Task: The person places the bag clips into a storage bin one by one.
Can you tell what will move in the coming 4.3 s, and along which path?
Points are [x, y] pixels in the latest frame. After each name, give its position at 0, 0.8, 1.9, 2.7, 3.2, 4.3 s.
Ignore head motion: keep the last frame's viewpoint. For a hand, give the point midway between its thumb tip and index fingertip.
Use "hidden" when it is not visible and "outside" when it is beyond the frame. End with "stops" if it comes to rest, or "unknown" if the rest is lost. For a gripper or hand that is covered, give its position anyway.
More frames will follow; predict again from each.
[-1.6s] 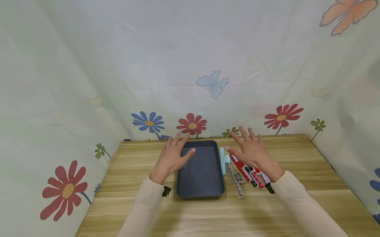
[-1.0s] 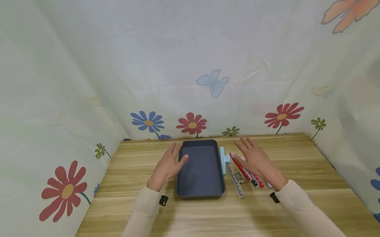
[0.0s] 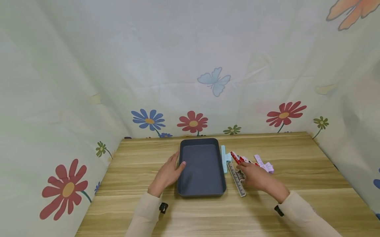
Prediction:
gray patterned bag clip: [237, 178] [237, 179] [236, 179] [236, 179] [237, 173] [224, 157]
left hand: [178, 156] [174, 160] [176, 162] stops
right hand: [235, 172] [234, 173] [234, 173] [234, 172] [234, 168] [221, 153]

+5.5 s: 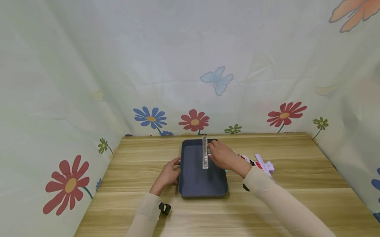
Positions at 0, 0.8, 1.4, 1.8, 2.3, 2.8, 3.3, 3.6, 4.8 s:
gray patterned bag clip: [205, 152] [197, 155] [196, 159] [193, 160] [189, 159] stops
right hand: [204, 150] [196, 153] [194, 156] [191, 155] [187, 154] [185, 155] [188, 153] [191, 152] [214, 148]

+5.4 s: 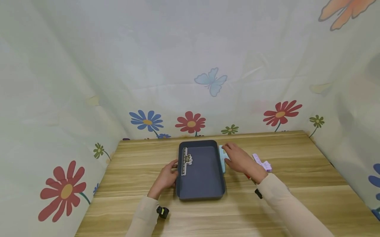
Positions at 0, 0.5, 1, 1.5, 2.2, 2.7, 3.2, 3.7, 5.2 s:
light blue bag clip: [223, 159] [222, 159] [222, 158] [222, 159] [222, 159] [226, 158] [230, 155] [229, 153] [202, 149]
right hand: [218, 152] [220, 155] [219, 156] [222, 156] [223, 155] [226, 154] [229, 153] [228, 150] [202, 146]

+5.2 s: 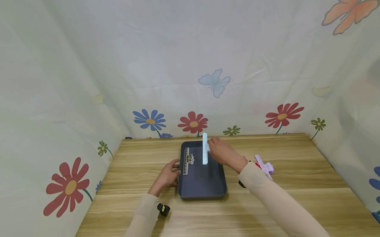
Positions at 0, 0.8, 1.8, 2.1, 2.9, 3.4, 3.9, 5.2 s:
light blue bag clip: [205, 149] [198, 153] [197, 160] stops
right hand: [205, 146] [197, 150] [195, 155] [194, 155] [193, 153] [201, 145] [215, 143] [235, 160]

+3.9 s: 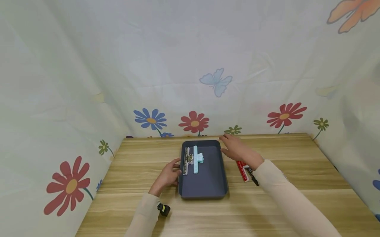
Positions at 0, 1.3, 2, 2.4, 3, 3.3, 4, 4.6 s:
red patterned bag clip: [242, 170] [242, 170] [240, 167] [238, 167] [237, 167] [236, 168] [235, 163] [234, 157]
right hand: [216, 143] [236, 160] [236, 161] [235, 165] [235, 164] [234, 165] [233, 160] [231, 155]

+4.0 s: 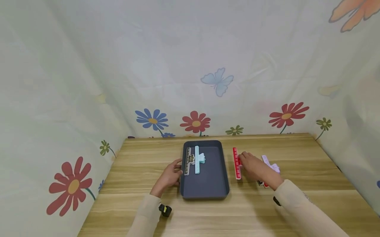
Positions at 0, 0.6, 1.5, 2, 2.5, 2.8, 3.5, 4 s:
red patterned bag clip: [237, 163] [236, 158] [225, 152] [217, 154] [211, 156] [208, 156] [208, 158] [207, 160]
right hand: [235, 160] [233, 155] [222, 150] [215, 152] [209, 154] [207, 154] stops

